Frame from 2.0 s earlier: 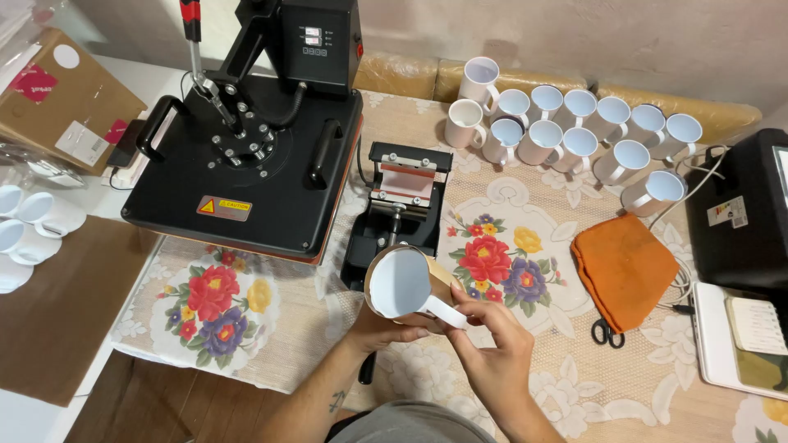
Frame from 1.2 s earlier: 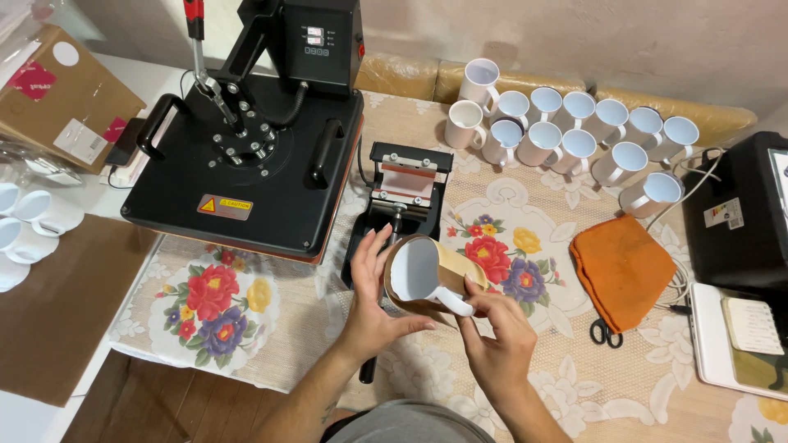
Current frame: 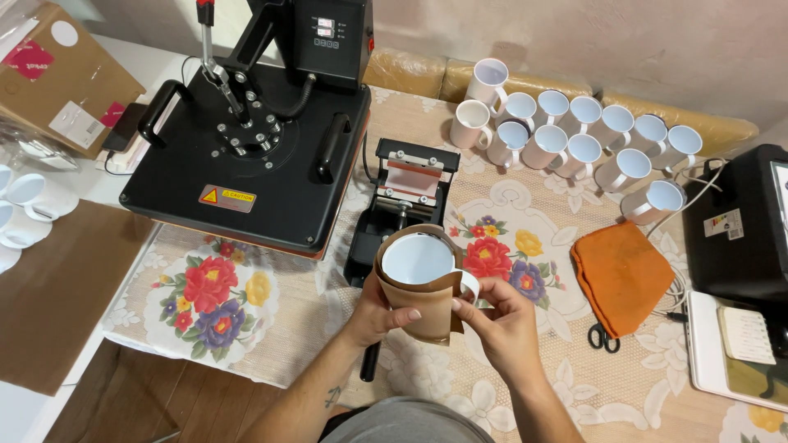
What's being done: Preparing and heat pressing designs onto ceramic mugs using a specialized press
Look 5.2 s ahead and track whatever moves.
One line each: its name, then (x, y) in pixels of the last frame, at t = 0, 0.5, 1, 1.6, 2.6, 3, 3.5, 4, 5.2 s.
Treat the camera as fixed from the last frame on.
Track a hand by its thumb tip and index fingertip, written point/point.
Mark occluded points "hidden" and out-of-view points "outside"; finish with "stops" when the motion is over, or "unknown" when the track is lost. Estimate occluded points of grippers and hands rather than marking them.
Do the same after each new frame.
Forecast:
white mug wrapped in brown sheet: (420, 283) (410, 290) (414, 291) (422, 287) (396, 273) (368, 273) (350, 281) (400, 292) (427, 249)
left hand: (418, 312)/(412, 247) (403, 319)/(399, 262) (390, 301)/(407, 262) (427, 321)/(431, 273) (411, 309)/(409, 255) (379, 309)/(379, 245) (294, 325)/(338, 244) (369, 288)/(381, 281) (438, 276)/(416, 213)
right hand: (454, 302)/(464, 297) (436, 326)/(444, 319) (438, 321)/(455, 314) (449, 323)/(464, 309) (422, 314)/(438, 304) (404, 309)/(412, 297) (392, 316)/(402, 317) (413, 326)/(414, 319) (450, 271)/(464, 255)

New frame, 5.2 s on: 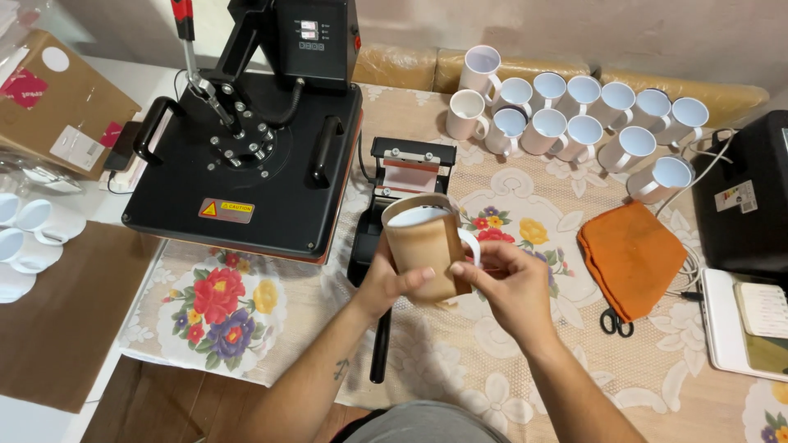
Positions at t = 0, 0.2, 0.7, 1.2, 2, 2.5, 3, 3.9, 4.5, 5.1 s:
white mug wrapped in brown sheet: (426, 249) (426, 240) (438, 256) (446, 265) (444, 279) (435, 275) (433, 268) (428, 276) (431, 264) (420, 265)
left hand: (439, 275)/(413, 213) (394, 232)/(424, 222) (409, 248)/(455, 238) (418, 258)/(454, 214) (416, 284)/(445, 221) (425, 289)/(424, 215) (435, 296)/(422, 234) (432, 323)/(445, 288) (438, 300)/(458, 256) (420, 287)/(427, 245)
right hand: (450, 270)/(464, 252) (465, 273)/(482, 231) (453, 310)/(471, 283) (471, 316)/(472, 300) (453, 328)/(457, 313) (457, 348)/(475, 288) (467, 296)/(478, 287) (466, 318)/(474, 313) (459, 292)/(471, 281) (452, 281)/(446, 253)

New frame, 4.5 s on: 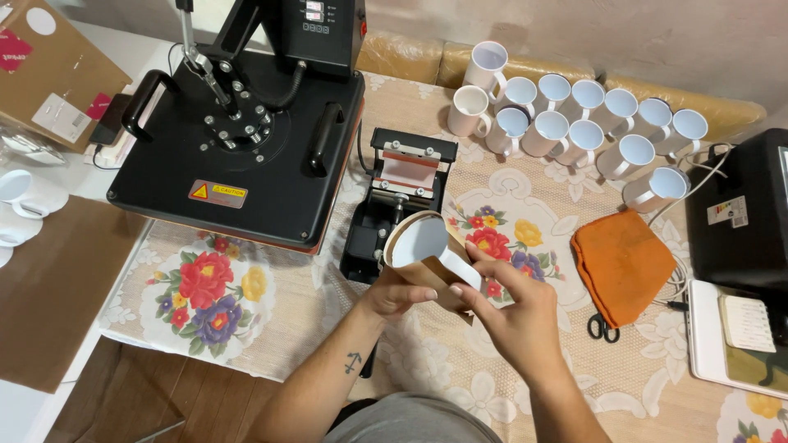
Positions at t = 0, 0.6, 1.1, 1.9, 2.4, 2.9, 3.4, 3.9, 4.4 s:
white mug wrapped in brown sheet: (428, 258) (417, 260) (398, 250) (351, 249) (397, 241) (471, 186) (455, 191) (450, 189) (436, 184)
black mug press lever: (368, 363) (368, 363) (368, 363) (368, 363) (368, 363) (373, 338) stops
left hand: (433, 295)/(455, 252) (415, 281)/(424, 240) (420, 282)/(415, 229) (381, 288)/(351, 212) (350, 272)/(378, 224) (371, 334)/(369, 334) (380, 348)/(385, 336) stops
right hand: (455, 288)/(468, 278) (450, 277)/(445, 248) (427, 276)/(436, 254) (408, 272)/(413, 259) (454, 267)/(447, 273) (497, 194)/(499, 184) (475, 196)/(475, 194) (470, 196)/(474, 198) (453, 191)/(456, 185)

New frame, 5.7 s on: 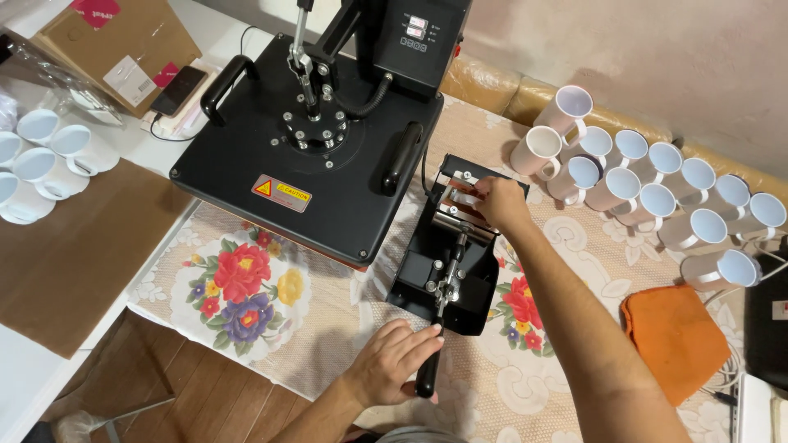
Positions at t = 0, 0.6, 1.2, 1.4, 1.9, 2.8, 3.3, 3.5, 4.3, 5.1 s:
black mug press lever: (430, 362) (463, 269) (465, 251) (470, 260) stops
left hand: (440, 401)/(439, 341) (479, 279)/(459, 272) (477, 255)/(475, 238) (438, 160)/(437, 144) (433, 110)/(420, 72) (431, 102)/(425, 50) (430, 100)/(425, 52) (428, 101)/(425, 52) (411, 91)/(417, 42) (563, 301)/(564, 262)
right hand: (479, 206)/(477, 187) (517, 325)/(540, 297) (519, 344)/(546, 299) (520, 348)/(546, 301) (527, 355)/(551, 307) (524, 357)/(547, 307) (526, 358)/(548, 308) (524, 354)/(548, 309) (522, 354)/(547, 306) (517, 332)/(536, 297)

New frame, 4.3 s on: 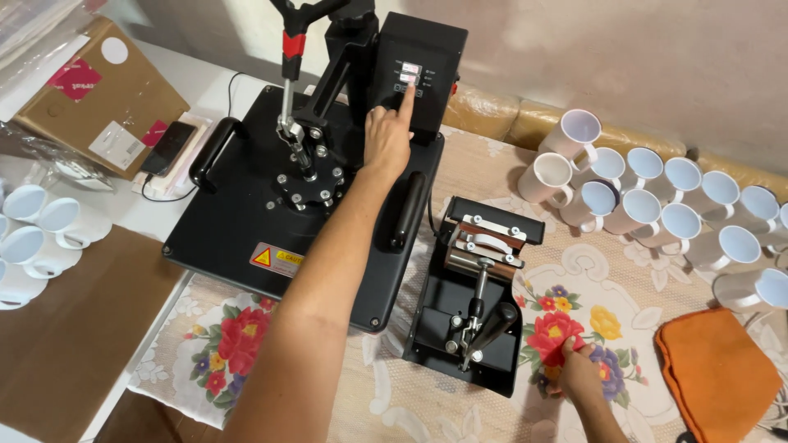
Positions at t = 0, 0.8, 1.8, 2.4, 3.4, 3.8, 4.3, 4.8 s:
orange cloth: (717, 369) (717, 369) (715, 356) (765, 427) (617, 382) (624, 385) (640, 391) (629, 383)
black-handled scissors: (687, 438) (687, 438) (687, 438) hidden (690, 425) (686, 425) (735, 431) (735, 431)
left hand: (408, 132)/(410, 84) (602, 370)/(600, 330) outside (653, 433)/(628, 394) (553, 426)/(531, 378) (548, 424)/(559, 408) (566, 422)/(570, 414) (556, 402)/(559, 394)
right hand: (550, 392)/(570, 337) (543, 369)/(559, 329) (665, 373)/(686, 366) outside (674, 438)/(702, 427) (674, 439)/(686, 432) (667, 431)/(673, 416) (618, 430)/(619, 428)

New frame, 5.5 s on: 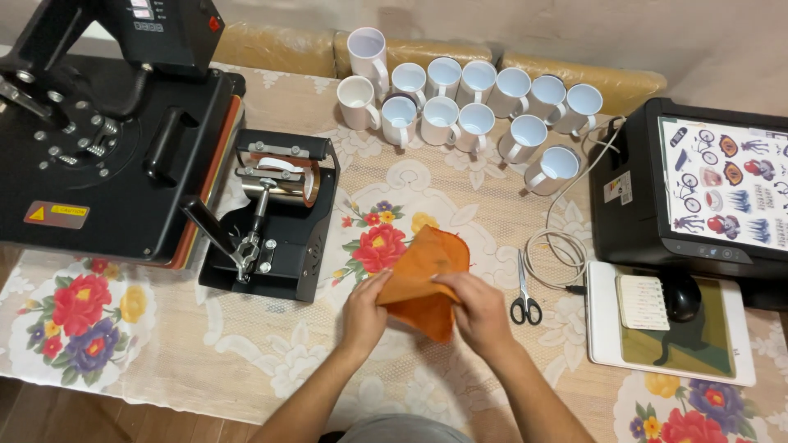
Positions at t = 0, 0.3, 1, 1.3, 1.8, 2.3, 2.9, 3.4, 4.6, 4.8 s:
orange cloth: (425, 282) (484, 296) (424, 280) (414, 334) (389, 314) (365, 319) (403, 308) (431, 298) (194, 342) (171, 340)
left hand: (372, 306)/(392, 273) (381, 293)/(391, 278) (329, 273)/(332, 265) (410, 319)/(406, 277) (387, 335)/(399, 312) (371, 331)/(369, 331) (349, 322)/(346, 313) (382, 299)/(378, 293) (164, 354)/(160, 348) (133, 341)/(106, 347)
right hand: (448, 290)/(432, 282) (535, 243)/(539, 240) (540, 273)/(538, 249) (430, 325)/(411, 311) (393, 356)/(396, 321) (379, 343)/(371, 328) (457, 317)/(454, 322) (484, 312)/(482, 307) (211, 358)/(212, 345) (201, 357)/(203, 342)

